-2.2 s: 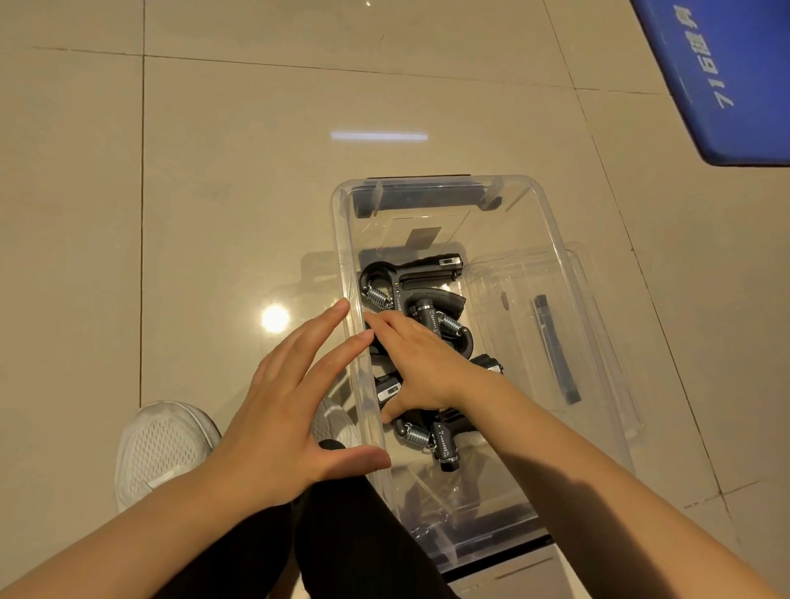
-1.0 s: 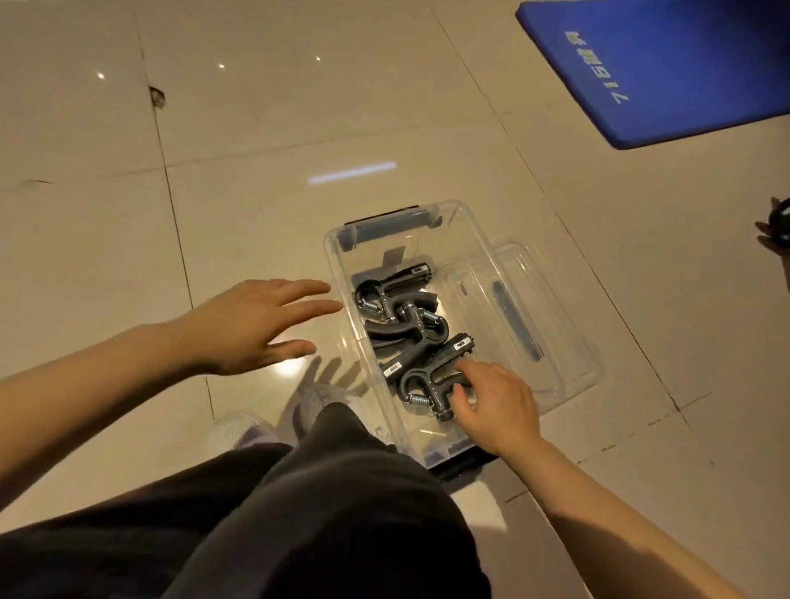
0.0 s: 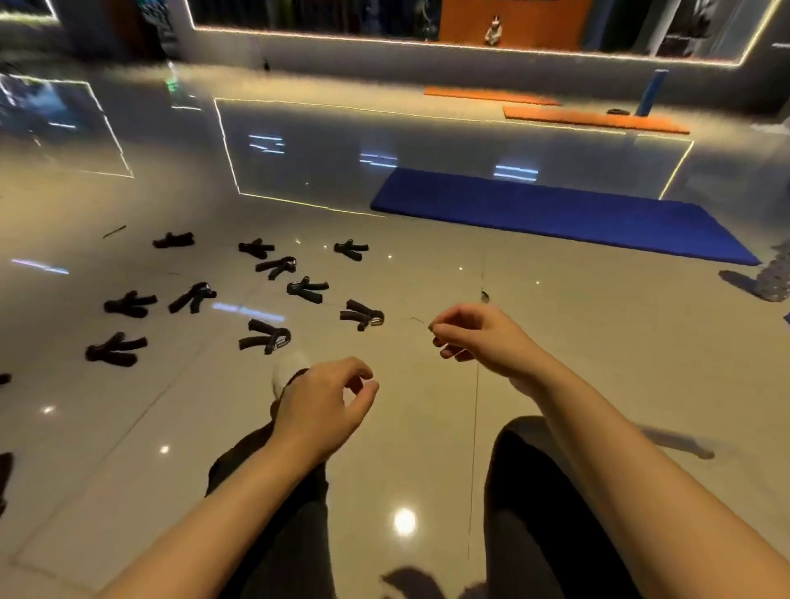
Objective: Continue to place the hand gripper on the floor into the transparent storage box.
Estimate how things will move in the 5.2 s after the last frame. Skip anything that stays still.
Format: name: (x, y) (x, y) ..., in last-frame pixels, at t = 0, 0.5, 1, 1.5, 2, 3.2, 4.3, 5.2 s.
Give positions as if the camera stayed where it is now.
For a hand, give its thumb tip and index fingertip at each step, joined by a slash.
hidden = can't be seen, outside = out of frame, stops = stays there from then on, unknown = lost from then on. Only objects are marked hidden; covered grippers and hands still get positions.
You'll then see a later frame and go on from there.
black hand gripper: (363, 316) (363, 316) (363, 316) (363, 316) (363, 316) (343, 311) (361, 319) (360, 319)
black hand gripper: (265, 336) (265, 336) (265, 336) (265, 336) (265, 336) (288, 333) (294, 328) (314, 328)
left hand: (381, 378)/(378, 372) (287, 295)/(287, 292) (275, 231)/(275, 227) (309, 200)/(312, 198) (300, 326)/(290, 318) (309, 344)/(302, 334) (298, 323)/(292, 316) (312, 321)/(313, 313)
right hand: (434, 327)/(429, 327) (312, 289)/(312, 291) (304, 239)/(306, 241) (328, 241)/(334, 243) (358, 311)/(363, 298) (341, 318)/(343, 307) (366, 324)/(374, 311) (366, 325)/(374, 313)

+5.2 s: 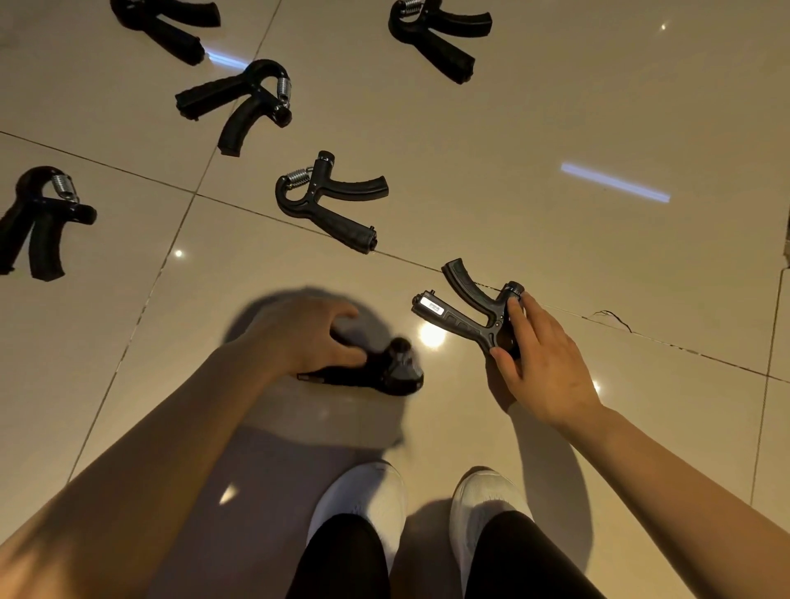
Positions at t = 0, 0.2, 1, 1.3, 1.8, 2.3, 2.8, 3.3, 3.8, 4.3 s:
black hand gripper: (476, 315) (477, 315) (526, 330) (543, 340) (546, 338) (656, 469) hidden hidden hidden outside
black hand gripper: (368, 364) (371, 329) (379, 359) (385, 370) (390, 368) (414, 419) hidden hidden hidden hidden
left hand: (361, 355)/(357, 303) (352, 342)/(339, 284) (362, 423)/(347, 335) (353, 446)/(355, 349) (366, 438)/(376, 364) (412, 484)/(455, 418) unknown
right hand: (496, 349)/(514, 302) (498, 349)/(515, 304) (500, 385)/(481, 314) (499, 425)/(471, 344) (505, 418)/(474, 337) (644, 526)/(680, 425) unknown

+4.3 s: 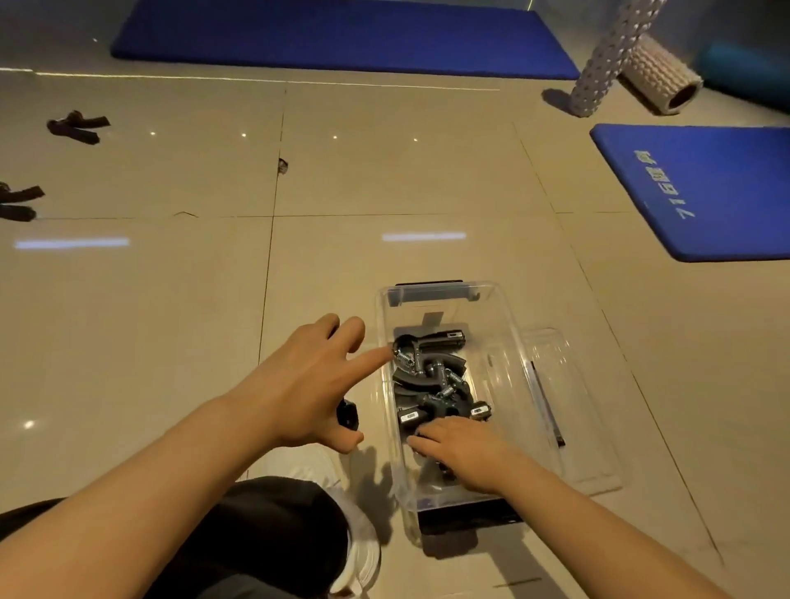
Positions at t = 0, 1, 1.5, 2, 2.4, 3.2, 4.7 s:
black hand gripper: (444, 409) (440, 371) (422, 351) (426, 349) stops
black hand gripper: (347, 413) (312, 357) (308, 356) (327, 339) (394, 340) (518, 469) (441, 401)
left hand: (352, 456)/(377, 360) (336, 427)/(358, 353) (333, 429)/(350, 356) (358, 406)/(372, 337) (426, 391)/(435, 297) (500, 489)/(532, 331) (416, 486)/(393, 376)
right hand: (449, 456)/(409, 432) (458, 399)/(464, 341) (456, 366)/(433, 338) (447, 362)/(440, 336) (423, 376)/(420, 335) (463, 471)/(463, 332) (469, 432)/(470, 400)

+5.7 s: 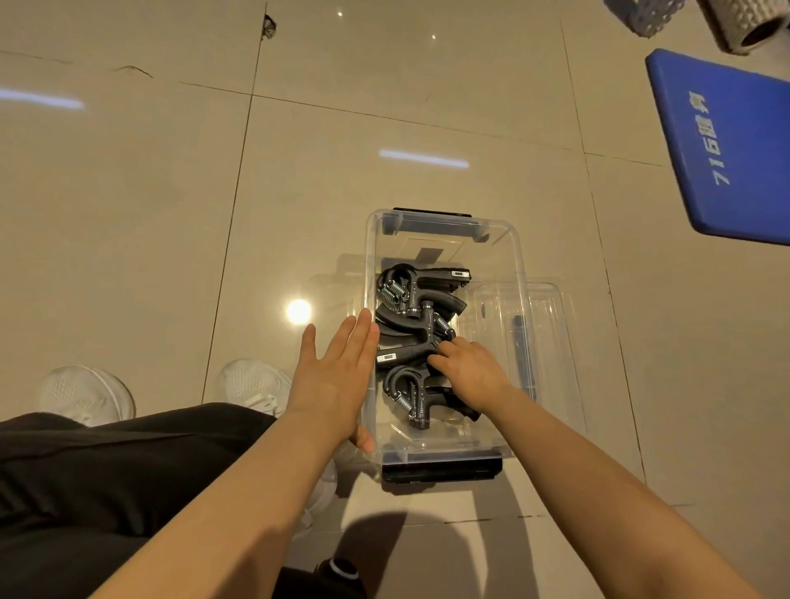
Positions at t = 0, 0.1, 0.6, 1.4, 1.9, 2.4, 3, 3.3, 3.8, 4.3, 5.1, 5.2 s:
left hand: (371, 438)/(374, 317) (372, 438)/(374, 317) (376, 438)/(374, 318) (376, 434)/(375, 315) (377, 437)/(376, 315) (374, 436)/(377, 315) (377, 412)/(380, 348) (324, 457)/(318, 384) (114, 422)/(126, 393) outside unknown
right hand: (449, 370)/(430, 356) (448, 370)/(428, 354) (444, 376)/(424, 355) (373, 371)/(378, 300) (444, 303)/(442, 283) (441, 308)/(442, 280) (477, 405)/(477, 383) (498, 432)/(498, 408) (216, 324)/(219, 309) outside outside outside

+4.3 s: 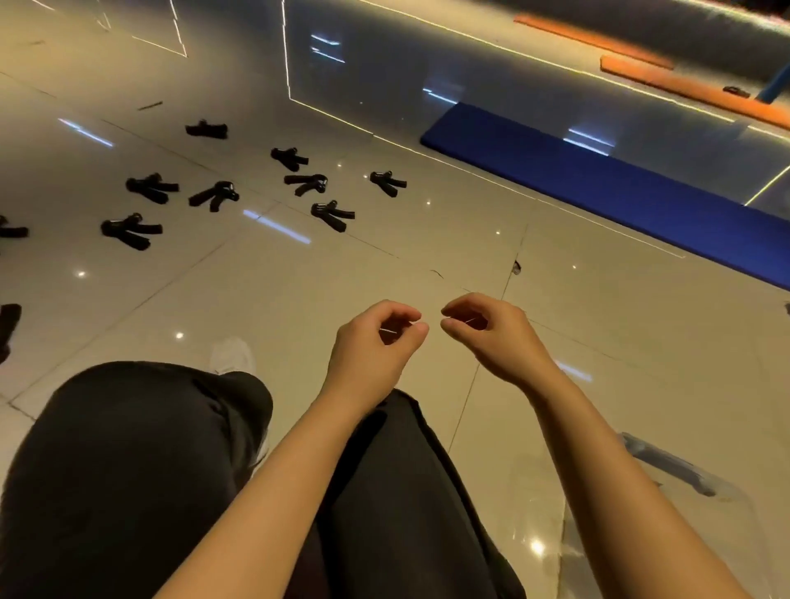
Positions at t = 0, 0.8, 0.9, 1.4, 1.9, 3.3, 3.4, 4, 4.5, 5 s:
black hand gripper: (131, 230) (131, 230) (131, 230) (131, 230) (131, 230) (128, 235) (130, 242) (129, 262) (133, 266) (108, 245)
black hand gripper: (7, 331) (7, 331) (7, 331) (7, 331) hidden outside outside (26, 259) (18, 262) (16, 265)
left hand: (423, 321)/(423, 313) (233, 181)/(239, 174) (224, 173)/(229, 169) (37, 122)/(47, 114) outside (30, 318)/outside (39, 311)/outside (45, 261)/(14, 242) (44, 264)/(14, 246) (55, 276)/(14, 240)
right hand: (441, 316)/(440, 307) (323, 217)/(330, 215) (294, 204)/(301, 200) (152, 202)/(157, 182) (60, 202)/(66, 196) (130, 259)/(136, 259) (133, 265)/(137, 265) (118, 296)/(120, 291) (121, 290)/(140, 260) (102, 260)/(103, 220)

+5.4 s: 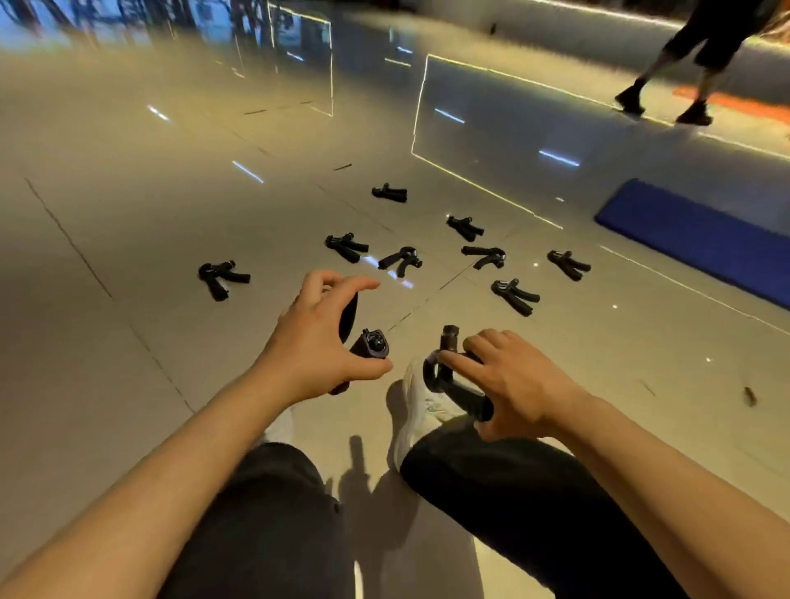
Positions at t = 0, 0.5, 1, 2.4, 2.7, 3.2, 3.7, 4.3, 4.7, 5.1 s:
black hand gripper: (453, 374) outside outside hidden outside outside outside outside outside outside
black hand gripper: (359, 340) outside outside hidden hidden outside outside outside outside outside
left hand: (392, 362)/(380, 277) (778, 542)/outside outside unknown
right hand: (463, 427)/(435, 346) outside outside outside outside outside outside outside outside outside

